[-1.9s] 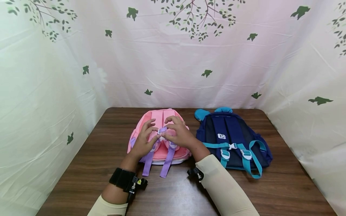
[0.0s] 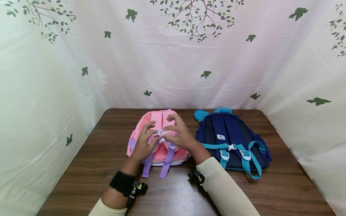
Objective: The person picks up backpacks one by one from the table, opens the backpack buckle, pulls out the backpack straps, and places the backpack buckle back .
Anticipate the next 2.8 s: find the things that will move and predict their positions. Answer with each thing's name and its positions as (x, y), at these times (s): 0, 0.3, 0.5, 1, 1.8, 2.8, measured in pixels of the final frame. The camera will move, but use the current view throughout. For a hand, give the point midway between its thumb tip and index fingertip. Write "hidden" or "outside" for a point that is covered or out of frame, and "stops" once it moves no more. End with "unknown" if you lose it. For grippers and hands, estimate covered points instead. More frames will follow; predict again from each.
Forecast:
small white plastic buckle: (161, 132) (161, 132) (160, 133) (161, 132) (162, 129) (168, 131)
left hand: (162, 137) (162, 136) (163, 137) (163, 136) (163, 138) (152, 136)

